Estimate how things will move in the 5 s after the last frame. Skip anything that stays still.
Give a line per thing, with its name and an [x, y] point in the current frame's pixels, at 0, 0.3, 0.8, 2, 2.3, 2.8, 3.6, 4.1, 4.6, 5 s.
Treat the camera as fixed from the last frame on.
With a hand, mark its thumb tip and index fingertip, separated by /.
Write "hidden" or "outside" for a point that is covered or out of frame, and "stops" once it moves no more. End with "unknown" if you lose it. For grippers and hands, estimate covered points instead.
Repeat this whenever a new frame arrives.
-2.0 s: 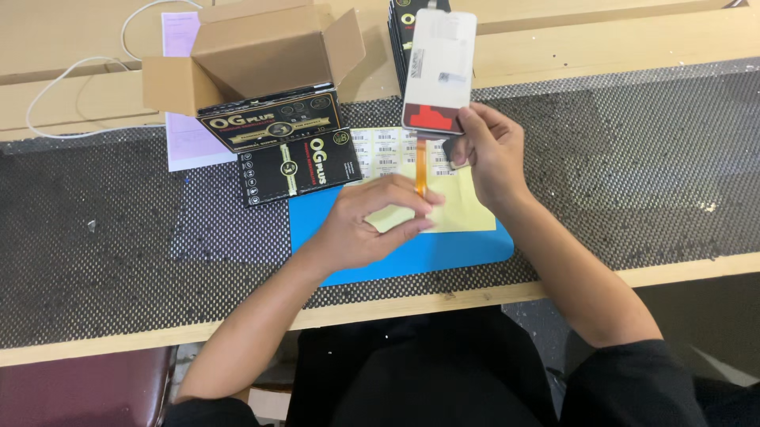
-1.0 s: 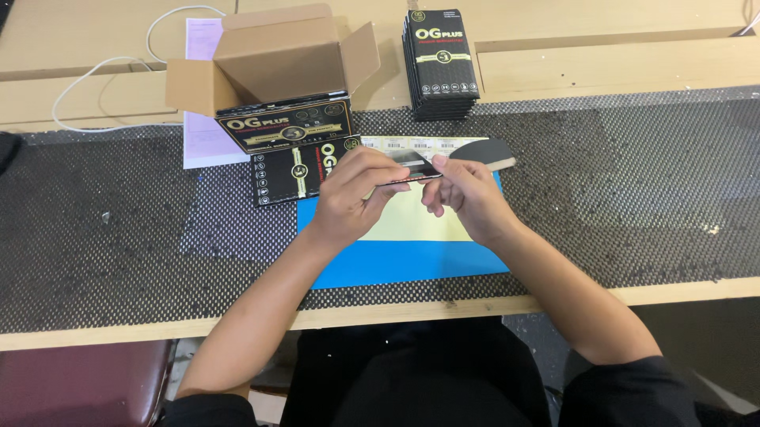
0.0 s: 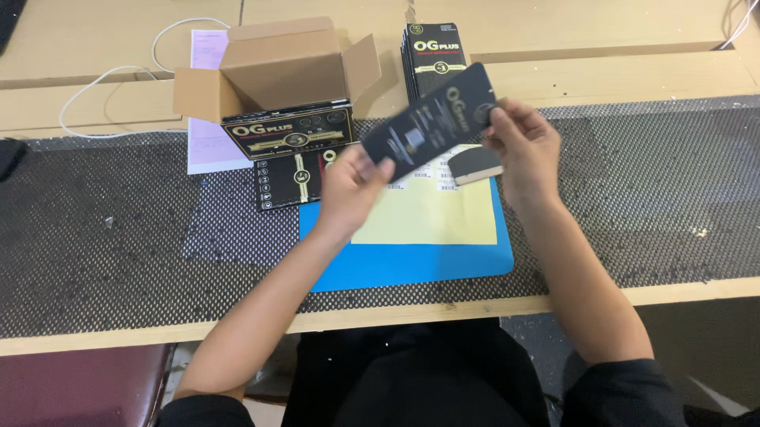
phone display panel with orange flex cable: [427, 123] [440, 165] [389, 103] [402, 107] [398, 106] [386, 103] [380, 97] [417, 120] [427, 177] [425, 182]
clear protective film with OG Plus print: [427, 123] [440, 165] [432, 165] [467, 166] [466, 165] [461, 163] [377, 217] [436, 139] [431, 160] [429, 159]
left hand: [396, 163]/[386, 147] [434, 220]/[426, 197] [403, 176]/[377, 148] [410, 187]/[385, 151] [411, 185]/[383, 148] [409, 180]/[379, 147] [401, 185]/[369, 146] [397, 174]/[386, 135] [385, 179]/[399, 162] [370, 155]/[389, 155]
right hand: [495, 117]/[496, 104] [473, 127]/[472, 125] [479, 193]/[485, 190] [542, 143]/[547, 138] [536, 146]/[541, 142] [535, 147]/[539, 140] [387, 290]/[387, 288] [505, 137]/[506, 146] [497, 125]/[492, 139] [506, 137]/[508, 140]

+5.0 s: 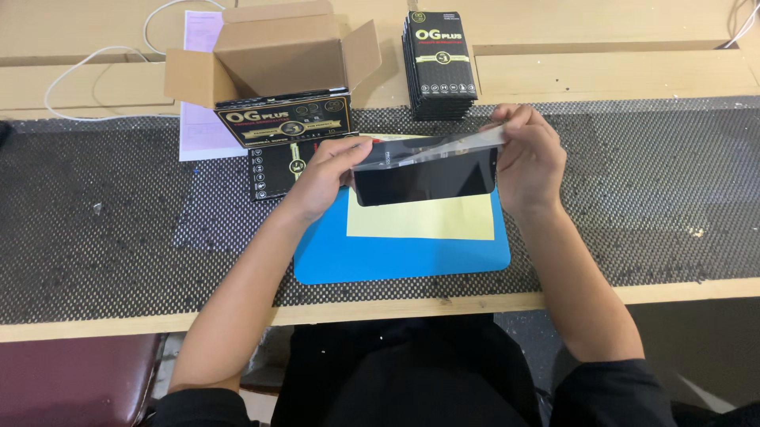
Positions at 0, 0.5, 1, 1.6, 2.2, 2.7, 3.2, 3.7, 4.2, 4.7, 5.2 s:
phone display panel with orange flex cable: [425, 174] [414, 180] [410, 175] [412, 175] [408, 185] [415, 166] [411, 124] [412, 102] [410, 113] [415, 119] [422, 118]
clear protective film with OG Plus print: [430, 151] [423, 153] [418, 155] [421, 148] [416, 154] [419, 150] [423, 126] [441, 141] [426, 122] [433, 124] [423, 118]
left hand: [369, 145]/[389, 146] [361, 138]/[378, 140] [356, 138]/[377, 143] [356, 145]/[372, 155] [355, 139]/[372, 154] [363, 144]/[383, 153] [362, 127]/[383, 127] [382, 168]/[374, 121] [382, 165]/[374, 118] [390, 169]/[383, 127] [392, 176]/[387, 137]
right hand: [510, 129]/[512, 133] [502, 145]/[506, 146] [497, 146]/[499, 149] [499, 129]/[497, 135] [492, 147]/[495, 149] [504, 136]/[504, 140] [501, 125]/[504, 128] [508, 111]/[516, 114] [510, 116]/[516, 124] [516, 116]/[521, 122] [519, 110]/[506, 94]

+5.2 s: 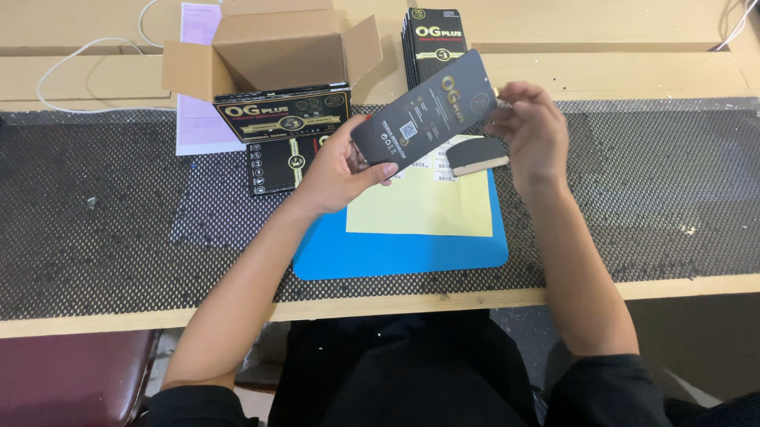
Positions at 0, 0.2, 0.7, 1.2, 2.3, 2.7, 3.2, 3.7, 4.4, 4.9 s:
phone display panel with orange flex cable: [424, 114] [425, 106] [427, 147] [405, 196] [401, 205] stops
clear protective film with OG Plus print: [424, 114] [425, 106] [426, 147] [405, 197] [401, 205] [399, 203] [399, 198] stops
black squeegee with felt edge: [477, 155] [477, 155] hidden hidden [480, 170] [407, 268] [406, 268] [405, 268] [409, 266] [411, 265]
left hand: [393, 172]/[388, 132] [398, 170]/[390, 127] [404, 171]/[398, 175] [391, 154]/[374, 141] [407, 164]/[399, 156] [408, 159]/[399, 154] [411, 146]/[400, 144] stops
right hand: [519, 108]/[507, 92] [482, 128]/[458, 107] [460, 135]/[442, 129] [446, 174]/[447, 163] [500, 165]/[488, 170] [425, 284]/[405, 273] [422, 280]/[404, 269] [424, 279]/[404, 268] [442, 281]/[409, 268] [431, 280]/[409, 265]

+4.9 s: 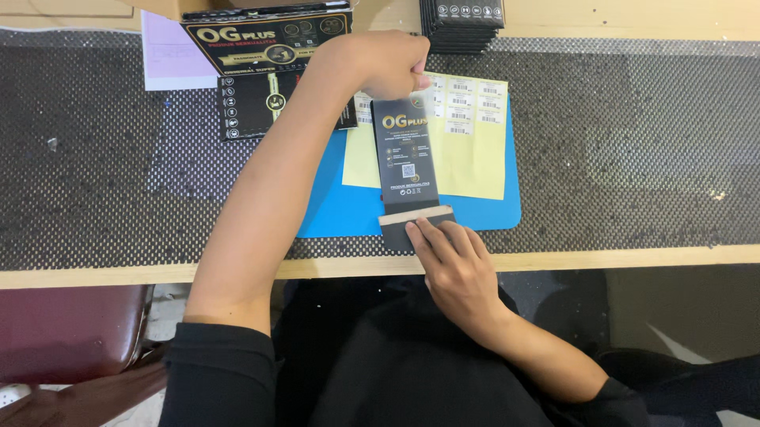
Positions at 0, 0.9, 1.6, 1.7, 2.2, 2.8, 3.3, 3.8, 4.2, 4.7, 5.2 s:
phone display panel with orange flex cable: [405, 158] [405, 158] [403, 153] [404, 152] [404, 152] [375, 142] [385, 87] [459, 16] [458, 17] [448, 22] [464, 16]
black squeegee with felt edge: [416, 228] [414, 222] hidden hidden hidden [510, 113] stops
left hand: [425, 82]/[405, 79] [442, 71]/[416, 61] [390, 73]/[369, 76] [387, 84]/[362, 91] [384, 108]/[361, 129] [384, 87]/[378, 125] [377, 70]/[381, 37] [443, 146]/[448, 134] [422, 132]/[454, 138] [438, 141]/[449, 137] [438, 124]/[454, 136]
right hand: [435, 242]/[412, 225] [440, 236]/[410, 221] [406, 116]/[390, 98] [403, 102]/[399, 101] [434, 121]/[440, 121] [418, 108]/[389, 106] [412, 129]/[398, 122] [472, 66]/[463, 58] [477, 63]/[461, 54] [470, 67]/[455, 50] [484, 53]/[470, 37]

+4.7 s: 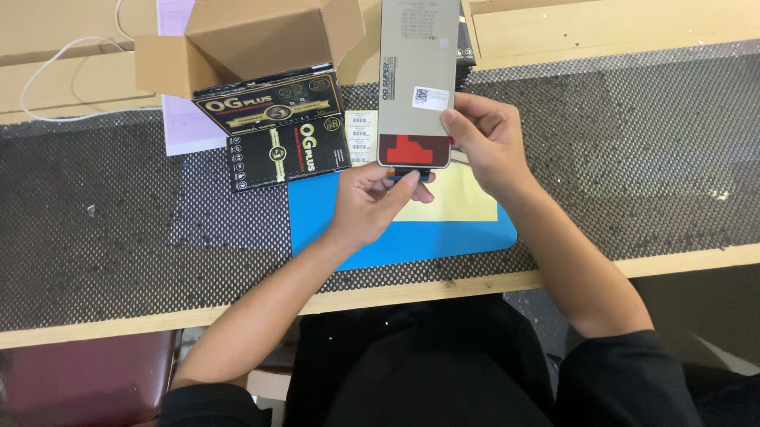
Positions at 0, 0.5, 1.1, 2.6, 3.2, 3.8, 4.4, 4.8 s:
phone display panel with orange flex cable: [418, 74] [432, 67] [496, 29] [405, 112] [404, 158] [397, 158] [392, 139] [387, 140]
left hand: [419, 179]/[430, 174] [416, 164]/[435, 172] [436, 193]/[430, 166] [409, 172]/[422, 150] [388, 166]/[389, 162] [399, 165]/[401, 166] [355, 151]/[343, 155] [352, 129]/[336, 155]
right hand: [441, 112]/[427, 97] [452, 98]/[439, 85] [522, 54]/[503, 45] [433, 122]/[421, 121] [423, 138]/[432, 185] [414, 158]/[408, 164] [464, 122]/[454, 128] [443, 120]/[443, 130]

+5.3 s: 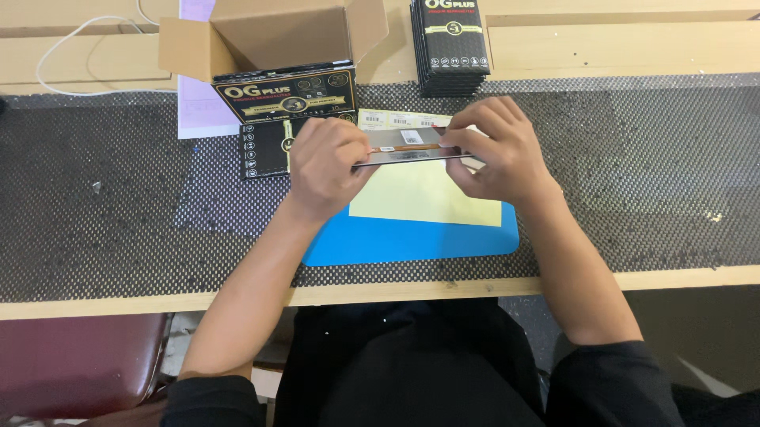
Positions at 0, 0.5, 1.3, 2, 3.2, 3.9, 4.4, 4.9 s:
phone display panel with orange flex cable: [401, 145] [406, 130] [429, 165] [420, 155] [421, 164] [444, 142] [428, 189] [387, 117]
left hand: [380, 133]/[368, 156] [414, 165]/[367, 146] [404, 158]/[409, 162] [393, 145]/[404, 154] [389, 141]/[396, 136] [373, 143]/[382, 144] [394, 154]/[411, 153] [388, 138]/[381, 110]
right hand: [448, 139]/[444, 145] [452, 123]/[442, 124] [426, 144]/[427, 139] [427, 157]/[426, 163] [436, 165]/[430, 173] [462, 131]/[474, 129] [446, 164]/[460, 163] [449, 155]/[449, 120]

